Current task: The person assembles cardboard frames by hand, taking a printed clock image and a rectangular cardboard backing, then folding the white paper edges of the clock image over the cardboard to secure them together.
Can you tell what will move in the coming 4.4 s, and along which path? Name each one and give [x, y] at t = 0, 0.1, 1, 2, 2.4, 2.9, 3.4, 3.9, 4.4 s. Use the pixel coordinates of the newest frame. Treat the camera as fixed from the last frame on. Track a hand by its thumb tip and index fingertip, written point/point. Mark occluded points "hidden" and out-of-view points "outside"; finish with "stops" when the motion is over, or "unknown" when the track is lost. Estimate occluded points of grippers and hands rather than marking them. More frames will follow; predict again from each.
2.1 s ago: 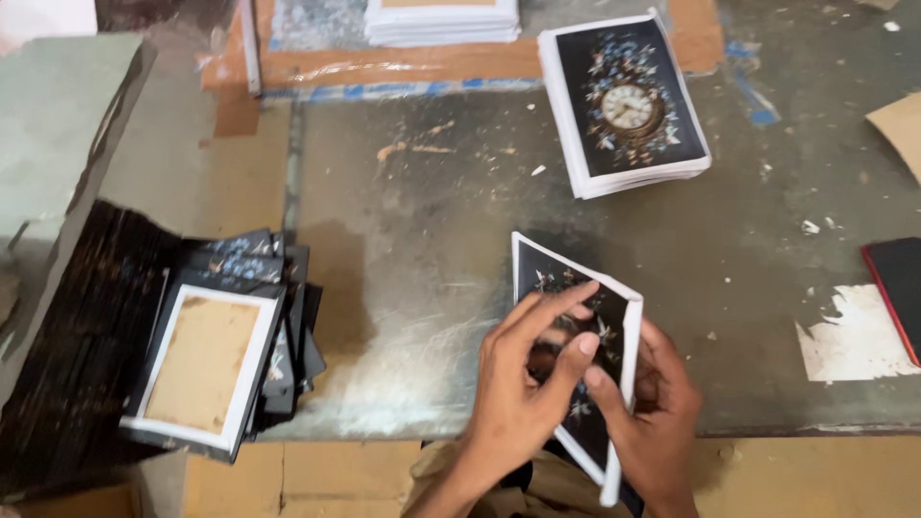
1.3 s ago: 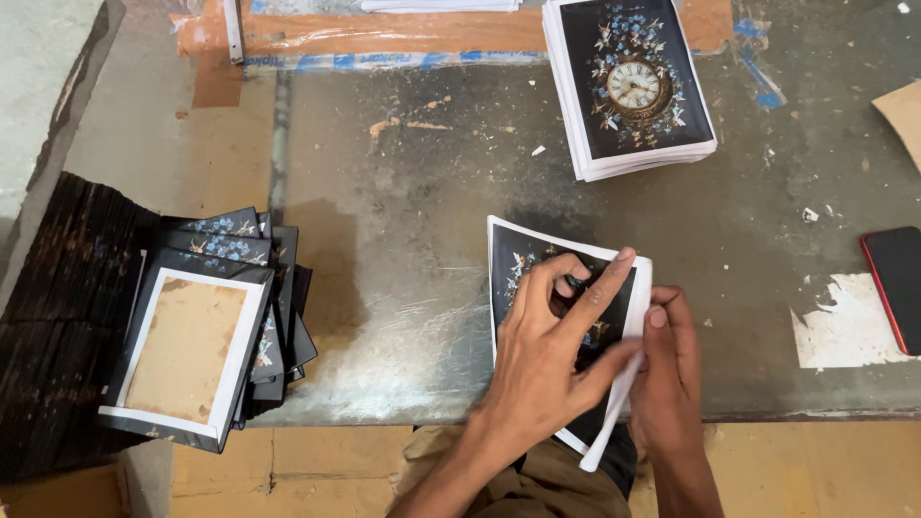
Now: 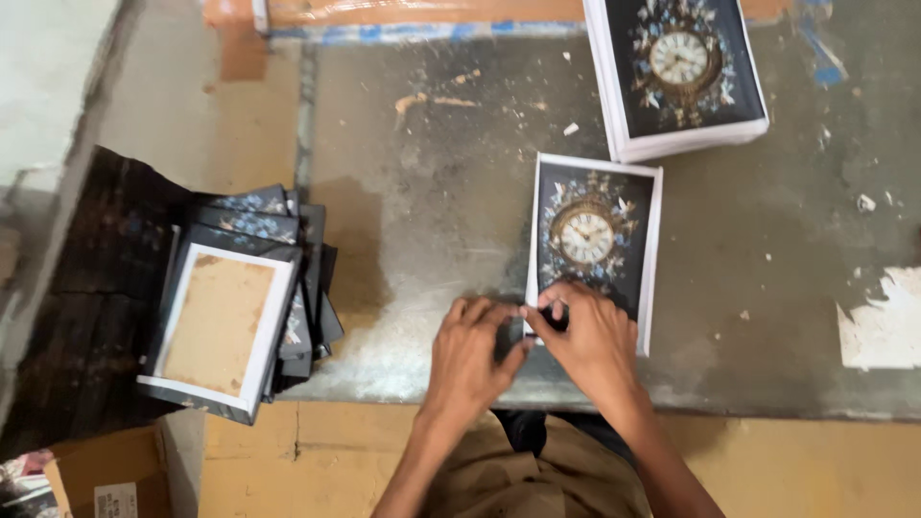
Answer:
clock print with cardboard backing: [594, 255] [596, 255] [740, 290] [623, 352] [563, 354] [554, 285] [550, 272] [544, 278] [547, 279]
clock print with streak-marked cardboard backing: [591, 252] [593, 252] [523, 276] [628, 40] stops
left hand: [527, 344]/[517, 314] [531, 343]/[517, 309] [432, 275]/[447, 275] [592, 332]/[640, 289] [518, 333]/[547, 320] [500, 256]/[536, 224] [505, 266]/[530, 228] [508, 267]/[514, 244] [481, 263]/[448, 228]
right hand: [528, 314]/[549, 309] [530, 309]/[549, 310] [879, 301]/[852, 316] [687, 338]/[690, 320] [620, 330]/[616, 315] [596, 251]/[595, 225] [545, 271]/[546, 232] [553, 290]/[610, 216] [554, 290]/[634, 226]

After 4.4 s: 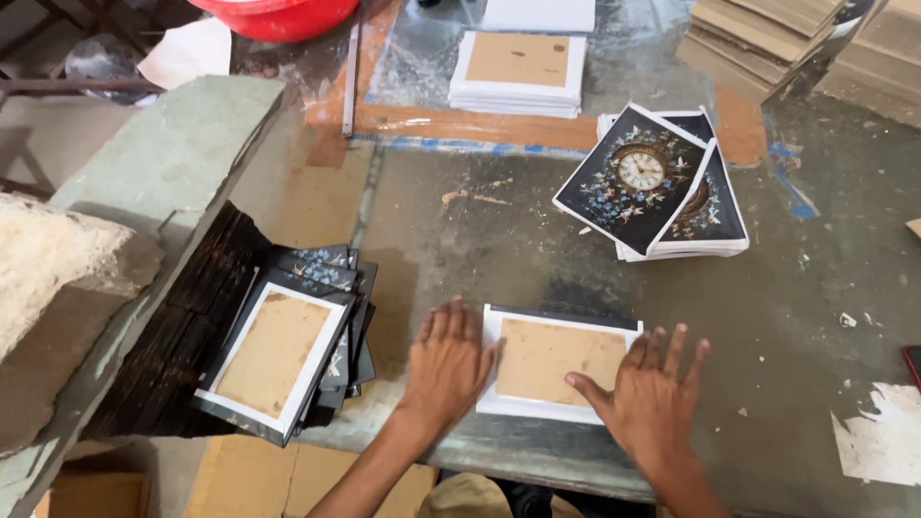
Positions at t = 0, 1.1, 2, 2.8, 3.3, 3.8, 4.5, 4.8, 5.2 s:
clock print with cardboard backing: [560, 364] [560, 389] [562, 353] [558, 356] [564, 389] [562, 391] [556, 410] [556, 415] [546, 413]
left hand: [501, 341]/[475, 307] [530, 384]/[572, 359] [537, 352]/[550, 321] [550, 310]/[516, 325] [535, 299]/[550, 324] [545, 303]/[555, 317] [545, 361]/[556, 314] [547, 368]/[562, 336] [519, 294]/[551, 314]
right hand: [566, 376]/[642, 325] [595, 380]/[596, 346] [561, 368]/[571, 320] [554, 396]/[638, 316] [637, 323]/[608, 328] [625, 324]/[604, 329] [593, 354]/[591, 341] [567, 388]/[580, 325] [565, 404]/[579, 345]

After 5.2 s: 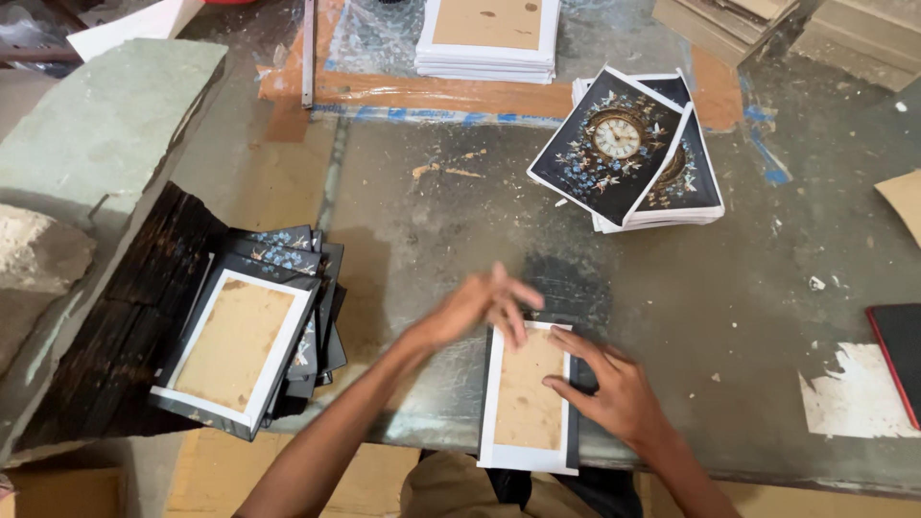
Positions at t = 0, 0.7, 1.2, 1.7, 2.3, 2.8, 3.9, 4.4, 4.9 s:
clock print with cardboard backing: [530, 396] [535, 396] [537, 395] [533, 395] [565, 343] [556, 351] [540, 377] stops
left hand: [498, 276]/[532, 295] [590, 296]/[576, 277] [620, 281]/[621, 272] [575, 324]/[552, 319] [518, 315]/[529, 308] [516, 282]/[536, 298] [525, 345]/[541, 312] [494, 195]/[513, 228] [588, 276]/[573, 263]
right hand: [548, 385]/[562, 325] [546, 385]/[615, 313] [544, 387]/[622, 323] [533, 410]/[618, 346] [636, 300]/[603, 301] [620, 298]/[600, 297] [547, 366]/[553, 300] [542, 403]/[568, 320] [534, 399]/[599, 309]

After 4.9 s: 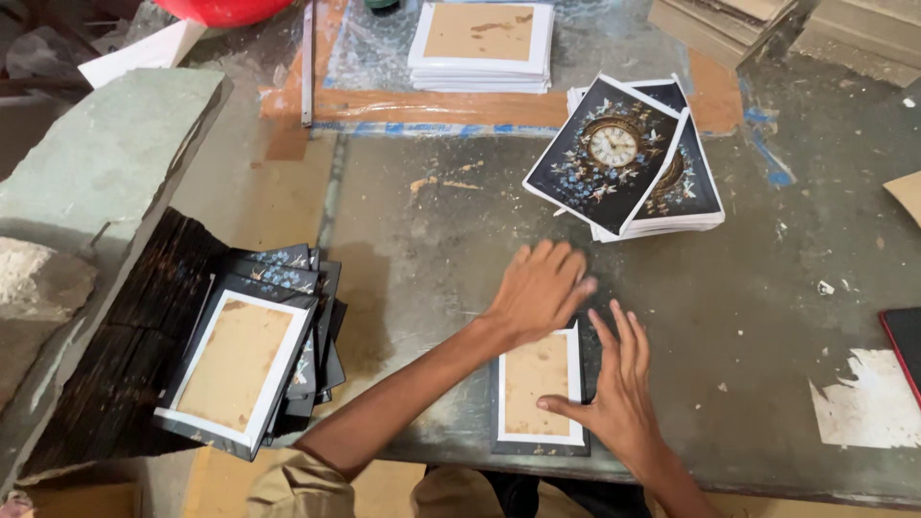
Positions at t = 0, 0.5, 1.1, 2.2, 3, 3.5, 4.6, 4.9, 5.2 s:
clock print with cardboard backing: [540, 383] [539, 378] [545, 392] [249, 359] stops
clock print with streak-marked cardboard backing: [606, 154] [606, 154] [606, 154] [601, 135] [526, 411] [537, 350] [537, 338] [538, 336] [525, 337]
left hand: [587, 280]/[572, 268] [593, 273]/[575, 275] [599, 333]/[559, 317] [427, 406]/[413, 323] [502, 385]/[539, 370] [509, 315]/[524, 294] [544, 329]/[543, 309] [507, 341]/[489, 290] [481, 308]/[467, 275]
right hand: [537, 404]/[598, 312] [531, 425]/[611, 336] [531, 443]/[604, 368] [585, 211]/[585, 181] [579, 388]/[571, 362] [568, 313]/[567, 296] [552, 346]/[612, 285] [549, 349]/[617, 289] [530, 356]/[608, 288]

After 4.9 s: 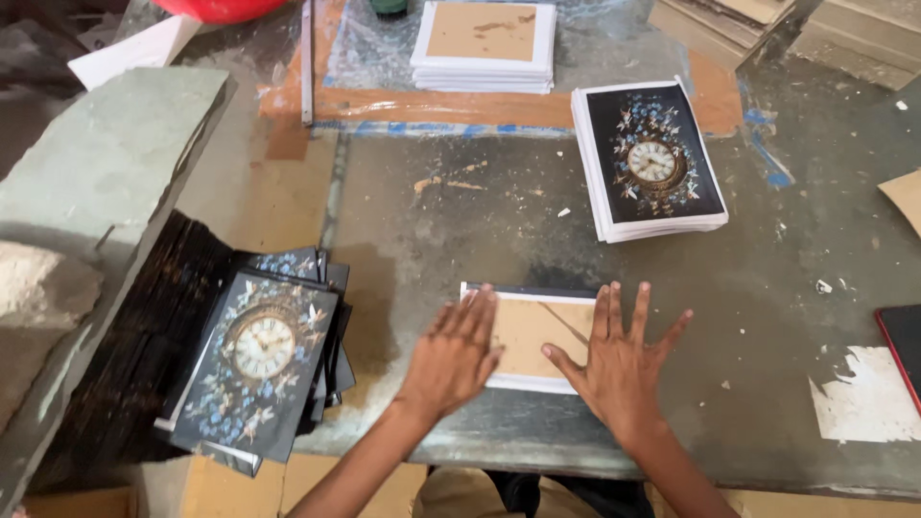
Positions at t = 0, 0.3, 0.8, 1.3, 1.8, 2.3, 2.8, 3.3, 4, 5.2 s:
clock print with streak-marked cardboard backing: [535, 338] [523, 339] [536, 340] [529, 346] [533, 394] [530, 333] [529, 331] [532, 331] [534, 346] [539, 354]
left hand: [505, 344]/[487, 294] [479, 311]/[465, 279] [478, 327]/[461, 288] [515, 301]/[493, 319] [522, 347]/[542, 300] [504, 320]/[521, 286] [503, 332]/[521, 303] [508, 330]/[522, 309] [490, 324]/[466, 293] [504, 270]/[520, 295]
right hand: [545, 350]/[611, 291] [527, 358]/[602, 291] [539, 367]/[594, 302] [548, 359]/[644, 298] [579, 401]/[581, 360] [563, 317]/[565, 289] [535, 341]/[538, 305] [555, 346]/[585, 297] [534, 378]/[602, 316] [603, 281]/[581, 293]

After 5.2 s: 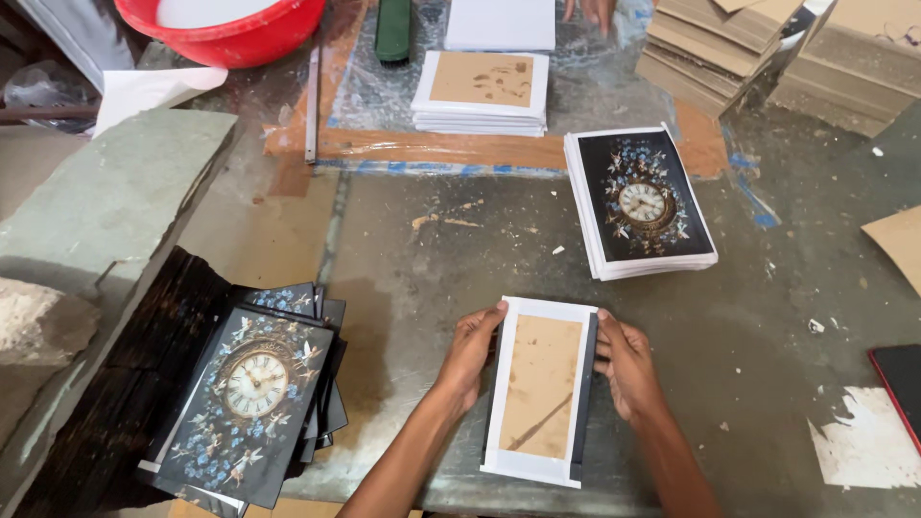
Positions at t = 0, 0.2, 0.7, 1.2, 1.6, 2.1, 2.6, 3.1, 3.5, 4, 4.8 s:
clock print with streak-marked cardboard backing: [540, 390] [537, 388] [537, 387] [535, 407] [534, 414] [538, 411] [536, 411] [538, 409] [539, 419] [566, 373] [563, 421]
left hand: [504, 304]/[519, 329] [501, 304]/[512, 324] [508, 310]/[514, 317] [501, 337]/[516, 317] [511, 365]/[524, 329] [485, 234]/[516, 233] [572, 310]/[560, 281] [607, 320]/[601, 297] [569, 294]/[550, 304] [556, 314]/[544, 322] [514, 336]/[540, 362]
right hand: [604, 315]/[582, 326] [596, 310]/[581, 322] [581, 312]/[573, 314] [570, 345]/[569, 334] [545, 385]/[551, 320] [547, 425]/[577, 331] [543, 415]/[592, 327] [547, 421]/[602, 331] [536, 442]/[614, 361] [571, 422]/[662, 376] [621, 352]/[584, 362]

